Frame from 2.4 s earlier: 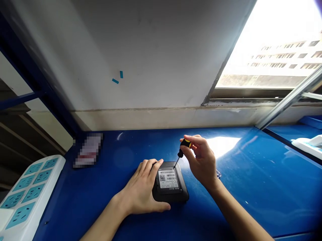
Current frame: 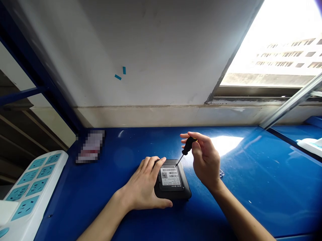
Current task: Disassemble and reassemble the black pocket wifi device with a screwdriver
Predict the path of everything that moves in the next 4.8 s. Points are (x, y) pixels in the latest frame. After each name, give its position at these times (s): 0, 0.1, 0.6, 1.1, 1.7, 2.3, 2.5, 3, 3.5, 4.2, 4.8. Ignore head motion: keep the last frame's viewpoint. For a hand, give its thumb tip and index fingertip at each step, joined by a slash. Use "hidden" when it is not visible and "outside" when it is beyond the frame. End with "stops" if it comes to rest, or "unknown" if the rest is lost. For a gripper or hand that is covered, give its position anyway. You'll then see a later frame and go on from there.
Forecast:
black and yellow screwdriver: (186, 151) (186, 151) (185, 152) (185, 151) (185, 152) (186, 151) (186, 151) (194, 146) (191, 163) (191, 169) (188, 167)
small screwdriver with clear blue handle: (221, 173) (221, 173) (221, 173) (221, 173) (221, 173) (221, 173) (221, 173) (221, 173) (221, 173) (221, 173) (208, 160)
left hand: (170, 208)/(168, 159) (171, 208)/(167, 160) (170, 209)/(167, 162) (171, 209)/(167, 162) (171, 209)/(166, 161) (171, 209)/(166, 162) (171, 209)/(166, 162) (171, 209)/(167, 162) (167, 204)/(166, 161) (166, 202)/(166, 161) (168, 205)/(166, 162)
right hand: (194, 142)/(188, 135) (195, 142)/(188, 136) (184, 143)/(186, 138) (192, 143)/(187, 134) (185, 143)/(188, 138) (186, 145)/(189, 138) (183, 144)/(188, 139) (198, 138)/(202, 129) (183, 150)/(181, 146) (179, 152)/(180, 147) (206, 165)/(208, 159)

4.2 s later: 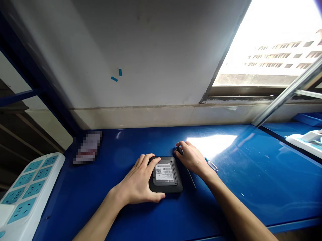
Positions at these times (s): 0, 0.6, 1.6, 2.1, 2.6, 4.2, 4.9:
small screwdriver with clear blue handle: (208, 161) (203, 156) (206, 177) (207, 178) (202, 176) (194, 154) (197, 158)
right hand: (176, 150)/(176, 146) (201, 162)/(203, 156) (220, 179)/(214, 175) (220, 180)/(214, 175) (219, 175)/(203, 175) (204, 151)/(196, 153) (206, 155)/(199, 157)

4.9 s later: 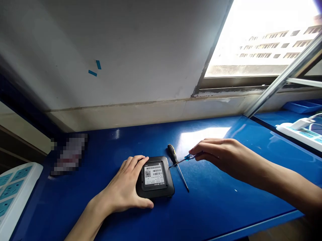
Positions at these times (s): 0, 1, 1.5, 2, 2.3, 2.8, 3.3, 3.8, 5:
small screwdriver with clear blue handle: (187, 158) (191, 160) (183, 158) (190, 167) (203, 156) (199, 154) stops
black device cover with white label: (155, 177) (155, 177) (155, 177) (155, 177) (155, 177) (154, 177) (156, 177) (155, 177) (163, 159)
left hand: (152, 207)/(149, 159) (147, 202)/(149, 160) (147, 201)/(149, 160) (147, 201)/(149, 160) (147, 203)/(147, 158) (148, 202)/(148, 157) (150, 204)/(149, 156) (152, 209)/(151, 157) (134, 209)/(130, 151)
right hand: (195, 154)/(189, 156) (200, 160)/(195, 160) (192, 155)/(185, 158) (200, 167)/(198, 167) (210, 161)/(209, 158) (164, 159)/(162, 158) (164, 152)/(165, 161) (157, 148)/(163, 161) (171, 177)/(170, 139)

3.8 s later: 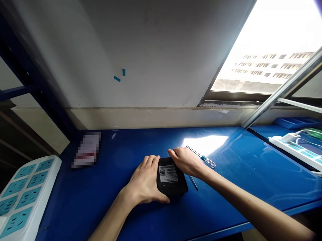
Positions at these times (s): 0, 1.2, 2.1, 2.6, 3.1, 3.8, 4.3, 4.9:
black device cover with white label: (170, 175) (177, 159) (170, 150) (171, 153) (171, 147) (158, 141) (156, 143) (157, 137)
black wifi device body with green circuit board: hidden (158, 178) (130, 186) stops
left hand: (168, 204)/(164, 157) (152, 203)/(146, 151) (166, 169)/(167, 139) (165, 169)/(165, 138) (165, 160)/(163, 133) (162, 151)/(159, 124) (166, 153)/(153, 117) (164, 151)/(146, 118)
right hand: (170, 150)/(175, 162) (183, 177)/(182, 142) (172, 167)/(173, 135) (176, 169)/(173, 136) (177, 161)/(177, 132) (162, 150)/(146, 120) (161, 151)/(144, 115) (159, 155)/(159, 121)

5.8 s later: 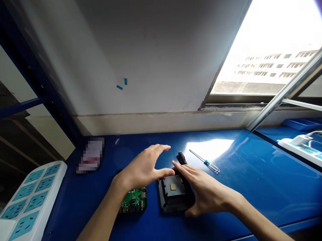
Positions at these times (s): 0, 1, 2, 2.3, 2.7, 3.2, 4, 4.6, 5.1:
black and yellow screwdriver: (183, 161) (193, 156) (190, 160) (192, 164) (190, 164) (188, 166) stops
left hand: (177, 172)/(173, 148) (178, 220)/(174, 172) (178, 220)/(174, 173) (178, 220)/(173, 172) (177, 220)/(174, 175) (177, 222)/(175, 176) stops
right hand: (190, 219)/(172, 162) (192, 151)/(196, 138) (190, 155)/(192, 144) (194, 158)/(195, 149) (192, 156)/(193, 148) (191, 168)/(189, 156) (203, 164)/(194, 156) (189, 161)/(192, 151) (190, 163)/(191, 153)

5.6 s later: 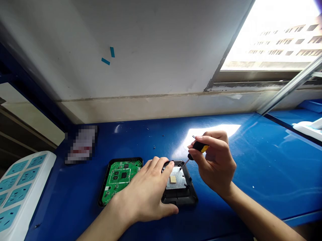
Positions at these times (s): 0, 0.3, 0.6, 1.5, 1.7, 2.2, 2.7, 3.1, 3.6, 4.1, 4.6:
right hand: (189, 148)/(195, 137) (206, 147)/(200, 134) (193, 148)/(197, 134) (192, 145)/(197, 133) (190, 145)/(196, 134) (204, 144)/(199, 131) (191, 145)/(195, 134) (199, 141)/(198, 130) (192, 145)/(197, 135) (198, 146)/(197, 134) (200, 142)/(198, 128)

